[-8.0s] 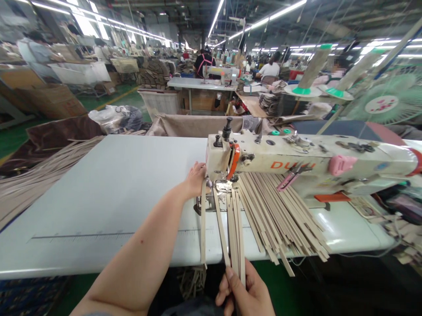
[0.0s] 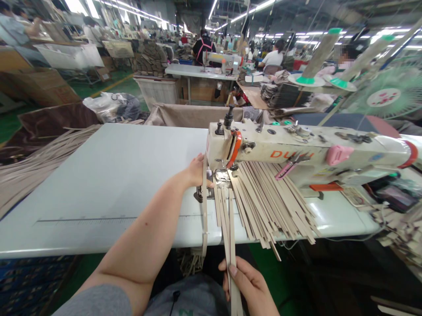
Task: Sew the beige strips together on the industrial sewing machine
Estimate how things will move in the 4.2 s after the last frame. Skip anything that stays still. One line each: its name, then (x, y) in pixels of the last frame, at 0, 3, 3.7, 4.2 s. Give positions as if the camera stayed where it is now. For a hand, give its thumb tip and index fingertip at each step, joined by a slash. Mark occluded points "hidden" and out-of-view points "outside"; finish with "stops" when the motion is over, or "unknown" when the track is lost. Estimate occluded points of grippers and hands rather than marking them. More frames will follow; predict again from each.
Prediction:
sewn beige strip: hidden (193, 206) (204, 201) (206, 197)
right hand: (228, 259)/(219, 268) (220, 237)/(222, 233) (230, 261)/(221, 267) (229, 256)/(220, 255)

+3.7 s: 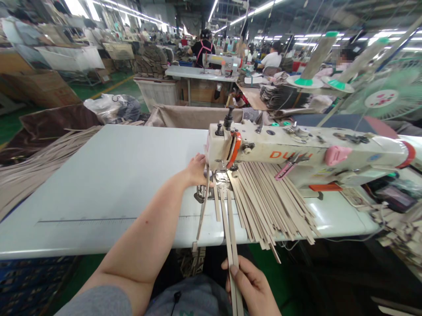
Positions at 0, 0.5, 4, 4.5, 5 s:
bunch of beige strips: (231, 244) (231, 243) (230, 234) (230, 239) (227, 237)
right hand: (230, 261)/(221, 267) (229, 256)/(220, 256) (221, 236)/(223, 231) (230, 245)/(221, 253) (230, 246)/(227, 232)

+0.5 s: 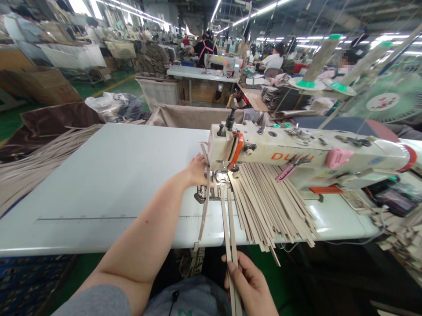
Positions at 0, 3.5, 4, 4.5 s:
bunch of beige strips: (231, 244) (230, 235) (230, 240) (227, 238)
right hand: (229, 257)/(220, 257) (221, 237)/(222, 232) (230, 247)/(220, 254) (230, 247)/(226, 233)

